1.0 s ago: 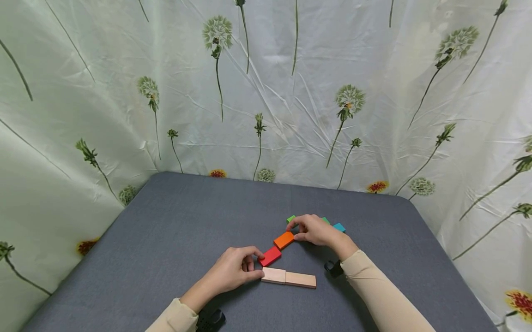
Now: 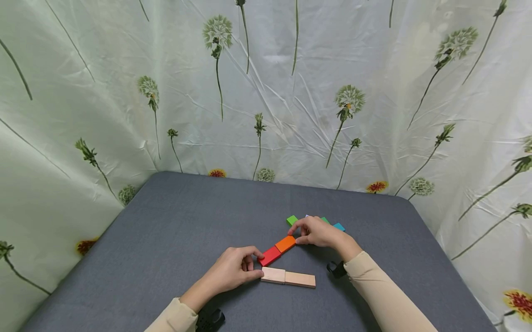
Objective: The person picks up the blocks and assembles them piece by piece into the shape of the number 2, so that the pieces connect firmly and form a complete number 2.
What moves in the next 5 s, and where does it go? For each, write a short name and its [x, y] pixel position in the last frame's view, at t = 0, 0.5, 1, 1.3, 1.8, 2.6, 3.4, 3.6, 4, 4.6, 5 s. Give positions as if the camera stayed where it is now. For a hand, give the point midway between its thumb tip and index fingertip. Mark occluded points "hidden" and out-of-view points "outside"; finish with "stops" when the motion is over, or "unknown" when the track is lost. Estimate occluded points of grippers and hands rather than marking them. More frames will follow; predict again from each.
right hand: [290, 241] [290, 241] [290, 241] [290, 241] [290, 241] [291, 240] [297, 234] [298, 231] [299, 225] [294, 222] [293, 223]

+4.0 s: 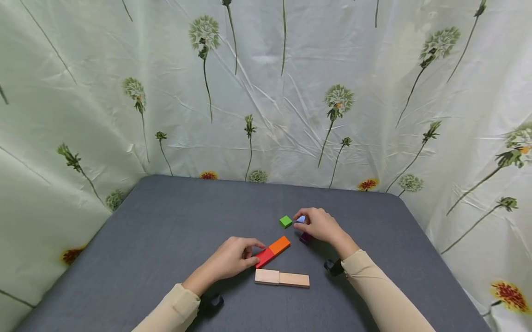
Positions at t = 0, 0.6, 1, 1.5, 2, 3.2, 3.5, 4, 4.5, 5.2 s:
lime green square block: [285, 221] [285, 221] [284, 221] [285, 221] [286, 223] [292, 227] [293, 231] stops
right hand: [292, 225] [287, 223] [285, 224] [284, 224] [286, 226] [292, 231] [293, 234] [292, 237] stops

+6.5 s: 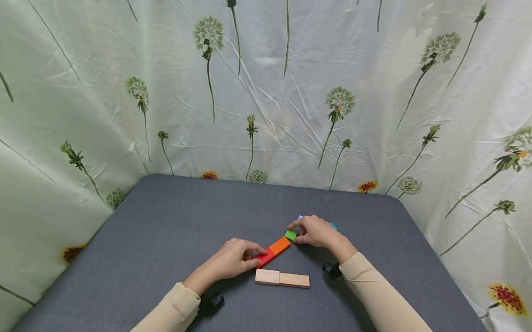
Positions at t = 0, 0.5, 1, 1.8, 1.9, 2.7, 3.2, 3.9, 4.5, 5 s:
right hand: [289, 237] [289, 237] [289, 237] [302, 226] [304, 227] [303, 224] [303, 224] [302, 223] stops

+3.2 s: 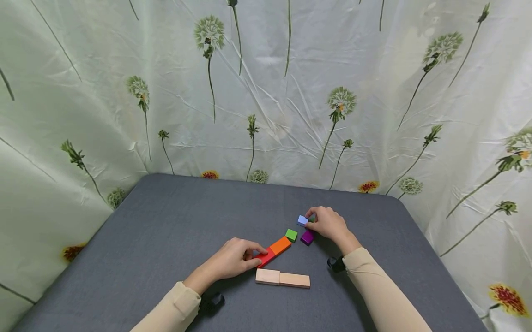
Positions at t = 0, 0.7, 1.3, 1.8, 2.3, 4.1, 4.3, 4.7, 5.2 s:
light periwinkle blue square block: [303, 220] [301, 220] [300, 220] [297, 220] [295, 222] [292, 225] [292, 225] hidden hidden
right hand: [304, 224] [302, 223] [302, 223] [299, 223] [296, 224] [293, 227] [293, 227] unknown

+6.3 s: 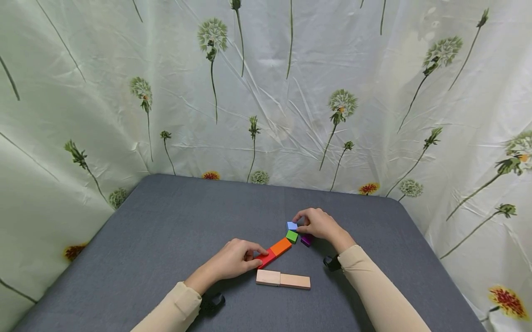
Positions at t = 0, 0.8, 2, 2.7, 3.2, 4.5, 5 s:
dark green square block: hidden [315, 225] [316, 222] [314, 221] [310, 220] [305, 217] [303, 217]
right hand: [293, 228] [308, 221] [316, 225] [312, 223] [309, 221] [307, 220] [304, 219]

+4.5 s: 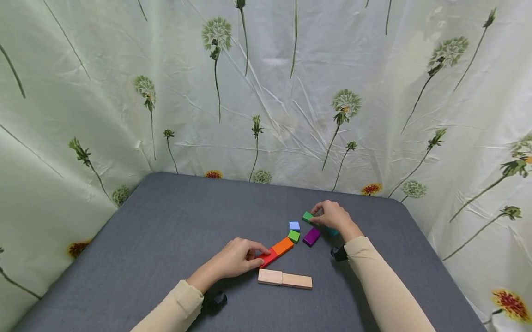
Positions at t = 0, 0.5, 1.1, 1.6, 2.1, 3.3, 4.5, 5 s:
dark green square block: [308, 217] [305, 217] [301, 216] [299, 216] [295, 214] [289, 214] stops
right hand: [310, 220] [307, 219] [303, 218] [301, 218] [297, 217] [288, 216] stops

